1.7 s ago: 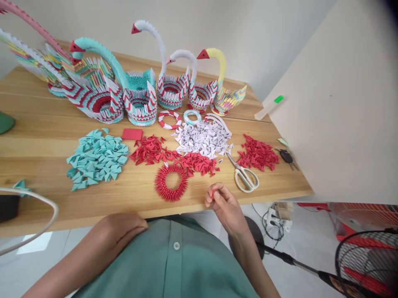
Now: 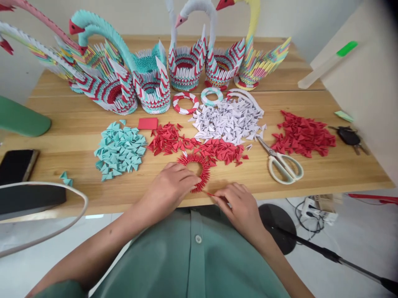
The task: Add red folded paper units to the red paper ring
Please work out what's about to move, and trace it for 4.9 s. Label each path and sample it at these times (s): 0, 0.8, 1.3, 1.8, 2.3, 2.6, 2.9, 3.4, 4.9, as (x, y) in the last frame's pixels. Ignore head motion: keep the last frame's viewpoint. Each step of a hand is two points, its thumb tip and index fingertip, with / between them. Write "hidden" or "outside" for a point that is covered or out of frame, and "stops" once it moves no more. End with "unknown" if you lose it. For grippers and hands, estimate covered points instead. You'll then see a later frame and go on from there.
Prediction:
left hand: (196, 185)/(199, 183) (203, 183)/(203, 187) (201, 183)/(202, 189) (200, 182)/(201, 189) (201, 182)/(201, 189) (201, 182)/(199, 189) (201, 178)/(199, 188) (200, 177)/(198, 188) (201, 182)/(204, 184)
right hand: (214, 195)/(216, 200) (214, 194)/(214, 195) (215, 194)/(213, 195) stops

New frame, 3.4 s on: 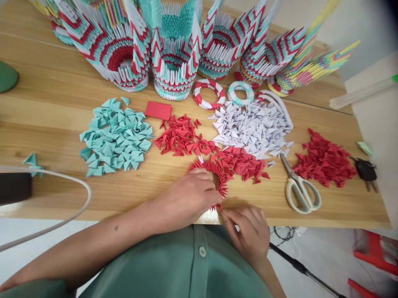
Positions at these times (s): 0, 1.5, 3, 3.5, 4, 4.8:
left hand: (220, 197)/(211, 207) (217, 201)/(221, 204) (219, 201)/(220, 204) (218, 198)/(221, 202) (218, 198)/(220, 202) (217, 199)/(218, 204)
right hand: (225, 211)/(224, 214) (224, 208)/(223, 212) (223, 207)/(223, 214) (222, 207)/(222, 212) stops

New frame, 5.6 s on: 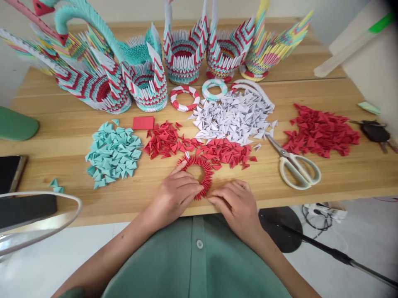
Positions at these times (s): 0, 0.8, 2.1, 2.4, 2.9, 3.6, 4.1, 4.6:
red folded paper unit: hidden hidden (221, 168) (220, 166) (233, 193) (223, 196) (220, 198) (219, 199)
left hand: (201, 190)/(204, 192) (207, 196)/(209, 185) (199, 194)/(210, 191) (192, 195)/(202, 193) (234, 199)/(232, 196) (219, 196)/(217, 201) (214, 196)/(214, 201) (206, 193)/(206, 193)
right hand: (209, 196)/(211, 197) (218, 195)/(213, 185) (228, 169)/(222, 165) (226, 162)/(220, 162) (237, 193)/(233, 185) (226, 198)/(224, 197) (230, 201)/(225, 200) (224, 200)/(223, 204)

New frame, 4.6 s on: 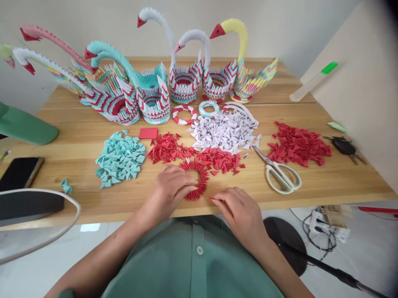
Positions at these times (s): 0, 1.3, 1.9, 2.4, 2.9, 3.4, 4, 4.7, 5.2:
red spiky paper ring: (192, 180) (191, 175) (191, 176) (191, 175) (187, 172) stops
red folded paper unit: (211, 198) (206, 197) (208, 197) (208, 197) (209, 196) (208, 196) (208, 196) (206, 196) (204, 193)
right hand: (215, 198)/(215, 202) (210, 199)/(209, 200) (212, 199)/(207, 195) (214, 199)/(211, 199) (216, 198)/(213, 196) (214, 198)/(212, 196) (214, 199)/(212, 197) (213, 199)/(211, 198) (209, 195)/(206, 197)

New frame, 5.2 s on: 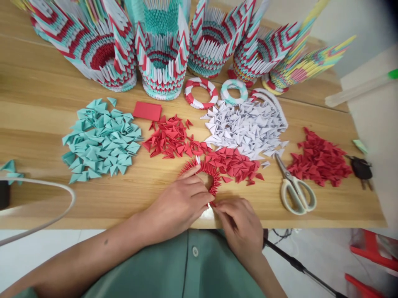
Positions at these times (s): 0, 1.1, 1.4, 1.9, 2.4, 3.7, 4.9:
red spiky paper ring: (200, 181) (211, 190) (211, 192) (209, 193) (208, 189) (216, 204) (205, 185)
red folded paper unit: hidden hidden hidden hidden (228, 184) (242, 232) (214, 208)
left hand: (210, 201)/(213, 204) (211, 204)/(214, 208) (213, 206)/(215, 208) (206, 216)/(212, 207) (202, 207)/(211, 208) (250, 237)/(239, 238) (215, 199)/(212, 202)
right hand: (218, 208)/(216, 211) (216, 203)/(216, 207) (216, 205)/(218, 207) (255, 206)/(251, 202) (229, 184)/(229, 184) (247, 231)/(239, 234) (221, 210)/(220, 216)

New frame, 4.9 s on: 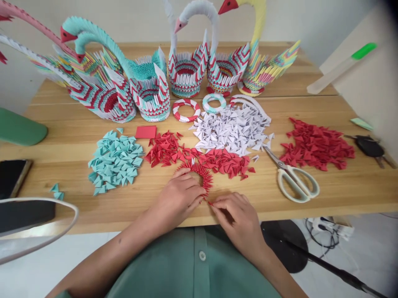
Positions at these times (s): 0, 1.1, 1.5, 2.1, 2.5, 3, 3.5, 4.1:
red spiky paper ring: (195, 181) (189, 180) stops

